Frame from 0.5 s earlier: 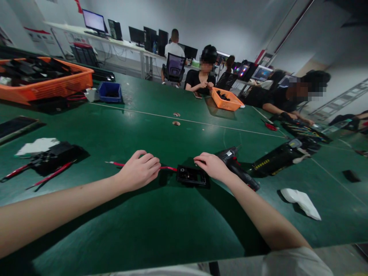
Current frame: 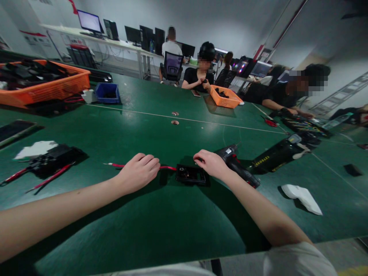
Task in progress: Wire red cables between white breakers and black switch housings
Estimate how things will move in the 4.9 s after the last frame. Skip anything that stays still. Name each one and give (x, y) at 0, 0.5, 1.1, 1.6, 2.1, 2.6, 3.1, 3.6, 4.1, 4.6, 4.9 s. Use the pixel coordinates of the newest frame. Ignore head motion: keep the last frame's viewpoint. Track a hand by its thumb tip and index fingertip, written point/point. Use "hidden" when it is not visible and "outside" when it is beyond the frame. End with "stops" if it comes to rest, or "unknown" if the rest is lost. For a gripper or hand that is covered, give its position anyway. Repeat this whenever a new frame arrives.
small metal screw: hidden hidden hidden hidden hidden hidden hidden (194, 157) (179, 167) (178, 167) hidden
right hand: (196, 161)/(195, 160) (195, 160)/(194, 160) (195, 160)/(195, 160) (196, 158)/(194, 156) (195, 157)/(193, 156) (195, 156)/(194, 155) (196, 156)/(195, 154) (194, 159)/(193, 157) (181, 169)/(181, 168) (181, 169)/(180, 167) (183, 176)/(183, 162)

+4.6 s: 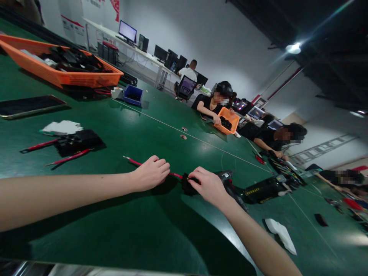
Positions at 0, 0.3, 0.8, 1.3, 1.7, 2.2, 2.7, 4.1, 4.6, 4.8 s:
black and red cordless drill: (230, 186) (230, 186) (230, 186) (230, 186) (230, 186) (230, 189) (226, 186) (226, 175) (248, 198) (248, 216)
right hand: (190, 180)/(189, 179) (192, 187)/(193, 174) (190, 193)/(187, 179) (190, 194)/(187, 181) (190, 194)/(187, 181) (220, 180)/(224, 171) (223, 187)/(227, 189) (219, 180)/(226, 172) (259, 197)/(233, 192) (260, 209)/(237, 216)

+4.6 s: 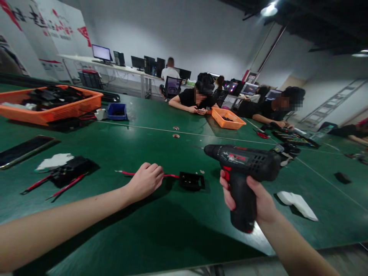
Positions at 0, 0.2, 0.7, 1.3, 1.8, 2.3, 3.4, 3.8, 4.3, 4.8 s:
black and red cordless drill: (241, 178) (243, 196) (234, 193) (231, 190) stops
right hand: (243, 175)/(222, 176) (243, 186)/(226, 199) (226, 179)/(215, 193) (220, 178)/(212, 191) (220, 178)/(214, 193) stops

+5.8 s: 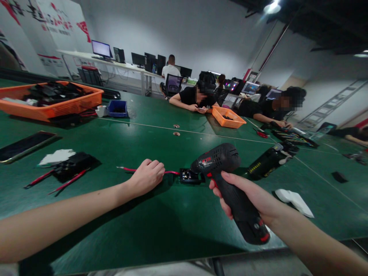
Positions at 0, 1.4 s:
black and red cordless drill: (227, 182) (224, 155)
right hand: (219, 172)/(212, 188) (221, 161)/(227, 160)

